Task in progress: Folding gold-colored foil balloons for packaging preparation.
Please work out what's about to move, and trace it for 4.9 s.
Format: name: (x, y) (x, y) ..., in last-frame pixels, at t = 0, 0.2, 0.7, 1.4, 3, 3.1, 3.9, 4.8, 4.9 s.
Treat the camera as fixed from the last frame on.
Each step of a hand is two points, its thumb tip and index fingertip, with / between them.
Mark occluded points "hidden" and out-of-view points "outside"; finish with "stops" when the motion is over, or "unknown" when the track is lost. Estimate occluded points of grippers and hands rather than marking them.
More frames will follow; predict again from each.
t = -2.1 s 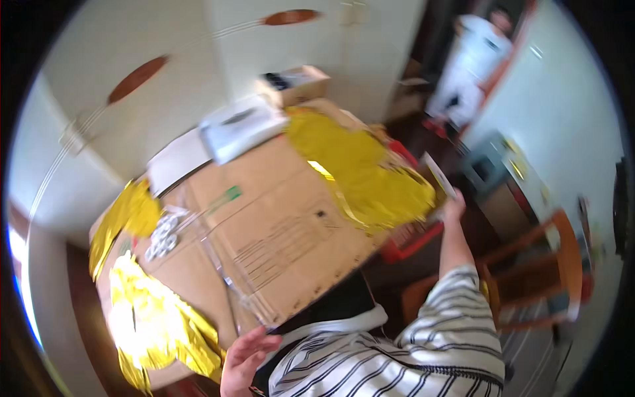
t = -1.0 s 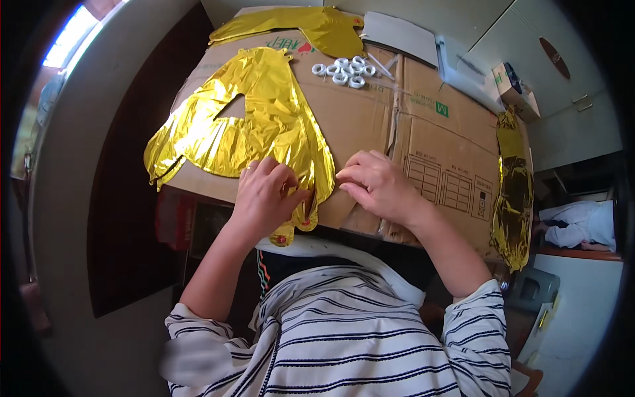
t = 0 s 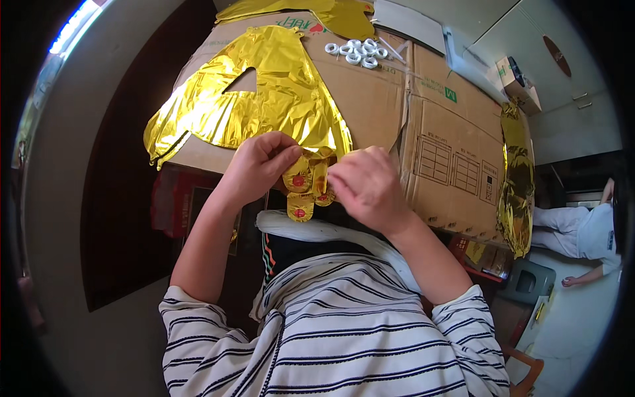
gold foil letter A balloon: (263, 97) (263, 95) (256, 95) (241, 104) (247, 98) (245, 101) (260, 75) (238, 92) (229, 92)
left hand: (300, 151)/(296, 156) (298, 141)/(299, 139) (274, 130)/(266, 137) (207, 112)/(196, 88) (269, 81)/(269, 62) (273, 81)/(273, 63) (271, 77)/(268, 67) (290, 85)/(278, 72) (291, 81)/(277, 69)
right hand: (333, 179)/(334, 167) (318, 181)/(318, 163) (309, 177)/(312, 148) (299, 104)/(302, 96) unknown

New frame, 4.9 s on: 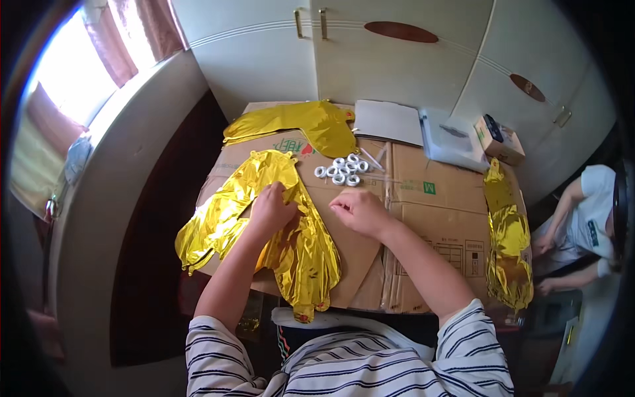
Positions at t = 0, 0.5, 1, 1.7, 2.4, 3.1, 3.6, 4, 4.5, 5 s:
gold foil letter A balloon: (243, 210) (237, 209) (240, 207) (238, 207) (235, 208) (233, 208) (234, 209) (233, 209) (231, 210) (231, 214)
left hand: (291, 203)/(279, 191) (286, 191)/(278, 181) (288, 188)/(282, 174) (281, 181)/(277, 171) (279, 178)/(276, 161) (278, 170)/(275, 161) (281, 169)/(276, 163) (276, 167)/(273, 166) (272, 165)/(268, 164) (264, 166)/(255, 151)
right hand: (332, 209)/(331, 208) (298, 197)/(302, 196) (299, 190)/(300, 191) (293, 175)/(300, 172) (285, 168)/(290, 166) (285, 167)/(289, 164) (284, 165)/(288, 166) (284, 164)/(288, 163) (287, 163)/(292, 164) (285, 165)/(284, 166)

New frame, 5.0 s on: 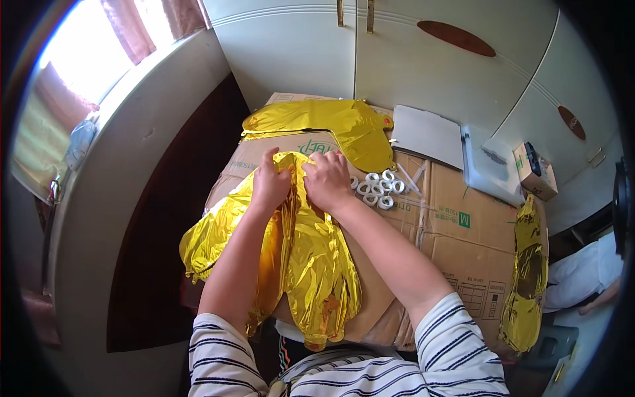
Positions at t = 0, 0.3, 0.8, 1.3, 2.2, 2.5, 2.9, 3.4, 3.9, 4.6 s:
gold foil letter A balloon: (243, 220) (251, 230) (253, 236) (253, 239) (251, 240) (251, 242) (253, 244) (249, 246) (248, 246) (235, 248)
left hand: (285, 170)/(276, 151) (276, 168)/(265, 150) (271, 163)/(267, 166) (255, 169)/(252, 175) (233, 184)/(232, 187) (223, 195)/(225, 198) (220, 215)/(223, 214) (231, 220)/(234, 210) (205, 181)/(215, 189) (225, 233)/(229, 224)
right hand: (309, 171)/(309, 172) (302, 180)/(301, 178) (296, 183)/(297, 182) (293, 187)/(292, 178) (280, 198)/(281, 186) (282, 198)/(280, 186) (283, 198)/(281, 185) (281, 194)/(279, 183) (277, 209)/(275, 200) (270, 237)/(270, 212)

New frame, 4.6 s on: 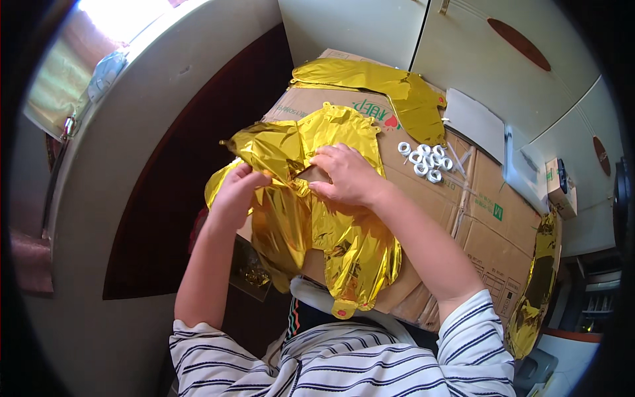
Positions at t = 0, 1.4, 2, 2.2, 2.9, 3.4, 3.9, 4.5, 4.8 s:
gold foil letter A balloon: (273, 194) (235, 173) (201, 187) (192, 188) (157, 200) (146, 207) (437, 257) (464, 254) (469, 256)
left hand: (265, 176)/(271, 167) (201, 148)/(206, 151) (152, 165)/(160, 166) (140, 167)/(148, 168) (101, 189)/(109, 190) (162, 207)/(167, 196) (393, 249)/(394, 192) (429, 272)/(442, 255) (429, 274)/(442, 253)
right hand: (312, 188)/(315, 162) (292, 188)/(299, 163) (295, 187)/(299, 162) (295, 187)/(299, 163) (297, 187)/(300, 160) (271, 181)/(276, 144) (492, 250)/(481, 237) (498, 222)/(497, 218) (511, 259)/(516, 235)

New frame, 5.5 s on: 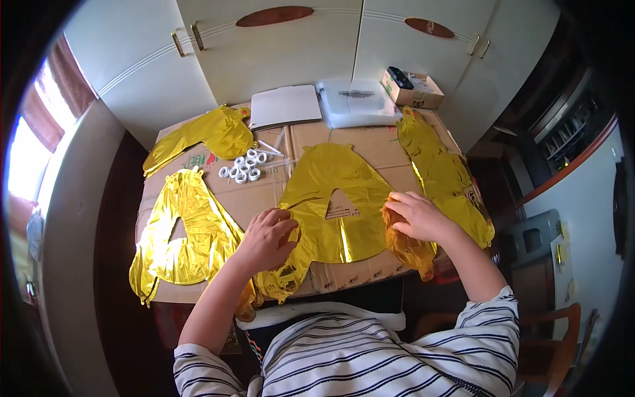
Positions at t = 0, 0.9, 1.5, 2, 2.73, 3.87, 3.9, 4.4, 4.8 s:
gold foil letter A balloon: (332, 213) (356, 210) stops
gold foil triangular balloon: (444, 181) (439, 187) (433, 187) (436, 183) (435, 185) (435, 188) (435, 188) (471, 187) (541, 247)
left hand: (291, 243)/(295, 224) (344, 204)/(345, 194) (395, 159)/(391, 154) (399, 133)/(389, 127) (417, 153)/(419, 140) (419, 161)/(422, 145) (416, 161)/(421, 143) (425, 170)/(421, 145) (425, 171)/(418, 144)
right hand: (396, 225)/(389, 204) (456, 179)/(458, 178) (415, 154)/(419, 155) (423, 149)/(425, 152) (428, 127)/(431, 136) (418, 134)/(436, 138) (413, 134)/(435, 138) (501, 163)/(500, 158) (567, 254)/(563, 251)

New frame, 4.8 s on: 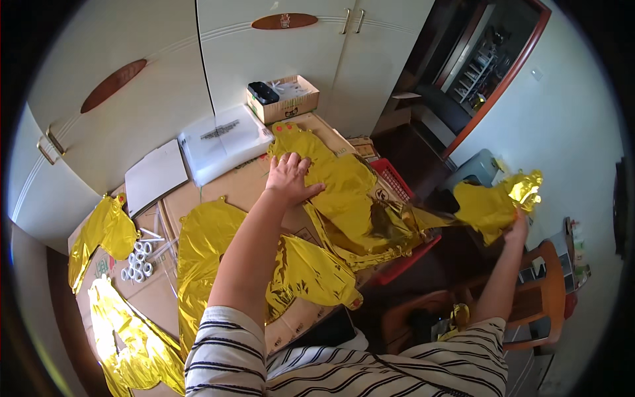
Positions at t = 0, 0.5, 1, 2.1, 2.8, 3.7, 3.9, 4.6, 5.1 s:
gold foil triangular balloon: (486, 206) (537, 179) (309, 170) (273, 265) (258, 274) (244, 277) (244, 278) (246, 281) (244, 285)
left hand: (322, 187)/(306, 159) (323, 177)/(305, 162) (338, 302)/(288, 218) (269, 328)/(265, 303) (267, 363)/(252, 341) (253, 331)/(242, 307) (252, 331)/(241, 307) (256, 335)/(243, 309) (258, 337)/(244, 311)
right hand: (518, 203)/(513, 202) (535, 189)/(535, 179) (292, 193)/(285, 180) (234, 198)/(240, 195) (228, 204)/(236, 198) (313, 300)/(301, 279) (315, 303)/(301, 281) (315, 274)/(308, 255) unknown

